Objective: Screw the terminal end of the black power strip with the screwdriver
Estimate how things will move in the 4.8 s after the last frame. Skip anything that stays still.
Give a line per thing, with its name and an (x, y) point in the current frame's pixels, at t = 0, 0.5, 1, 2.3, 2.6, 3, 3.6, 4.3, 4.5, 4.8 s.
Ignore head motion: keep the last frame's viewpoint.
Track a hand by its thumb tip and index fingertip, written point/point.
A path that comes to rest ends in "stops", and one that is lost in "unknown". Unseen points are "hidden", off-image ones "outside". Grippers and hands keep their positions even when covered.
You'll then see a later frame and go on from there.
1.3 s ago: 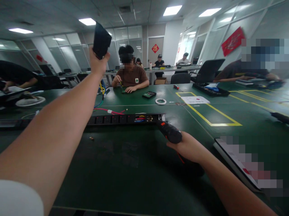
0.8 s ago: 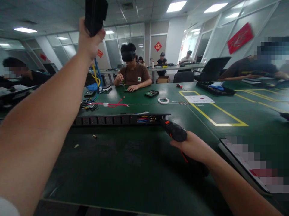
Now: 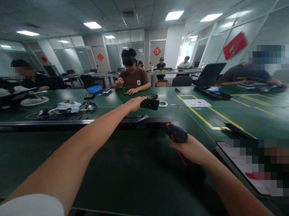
black and orange cordless screwdriver: (178, 136) (180, 134) (181, 134) (198, 137) (188, 135) (186, 132) (186, 139) (185, 142) (184, 141) (178, 140)
black terminal module with wires: (149, 104) (150, 115) (148, 133) (154, 128) (154, 126) (153, 124) (152, 124) stops
left hand: (139, 105)/(147, 99) (142, 115)/(149, 109) (141, 137)/(151, 125) (154, 135)/(153, 121) (154, 132)/(152, 119) (154, 130)/(152, 117) (155, 130)/(151, 116) (153, 128)/(151, 112) stops
right hand: (172, 144)/(173, 144) (174, 143)/(174, 143) (174, 142)/(175, 143) (186, 145)/(182, 137) (179, 143)/(175, 136) (175, 140)/(172, 134) (177, 147)/(174, 141) (180, 151)/(184, 151) (178, 150)/(182, 151) (174, 148)/(178, 149)

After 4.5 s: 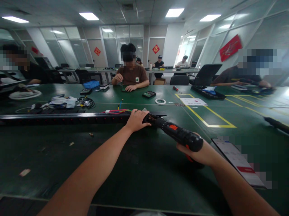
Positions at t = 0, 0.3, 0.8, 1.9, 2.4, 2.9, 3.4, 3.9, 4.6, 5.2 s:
black and orange cordless screwdriver: (182, 137) (176, 137) (177, 138) (173, 135) (178, 133) (177, 132) (177, 132) (178, 132) (181, 131) (182, 131)
right hand: (176, 146)/(180, 147) (172, 144)/(176, 145) (171, 144)/(177, 145) (167, 142)/(168, 141) (170, 143)/(167, 138) (169, 142)/(166, 137) (167, 140)/(167, 138) (168, 140)/(167, 137) (170, 139)/(168, 135) (170, 137)/(169, 135)

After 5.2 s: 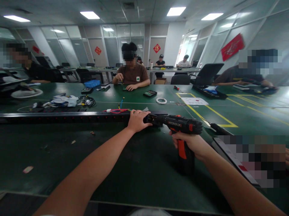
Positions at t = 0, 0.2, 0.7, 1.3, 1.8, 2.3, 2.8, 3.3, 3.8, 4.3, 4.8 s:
black and orange cordless screwdriver: (183, 130) (183, 129) (184, 129) (183, 129) (176, 131) (182, 130) (182, 130) stops
right hand: (171, 136)/(170, 134) (171, 136)/(170, 134) (172, 135)/(171, 135) (171, 135)/(171, 136) (165, 139)/(166, 137) (170, 136)/(170, 136) (170, 137)/(170, 138) (170, 138)/(171, 139) (170, 137)/(169, 136) (167, 138)/(167, 136) (168, 136)/(169, 137)

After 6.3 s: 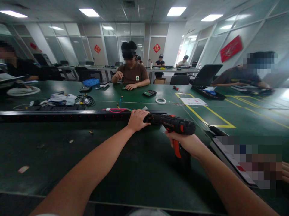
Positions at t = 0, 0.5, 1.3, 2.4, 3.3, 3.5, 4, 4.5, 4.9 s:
right hand: (167, 135)/(166, 134) (167, 133)/(167, 134) (172, 132)/(170, 132) (171, 133)/(170, 135) (168, 134)/(169, 133) (170, 135)/(169, 134) stops

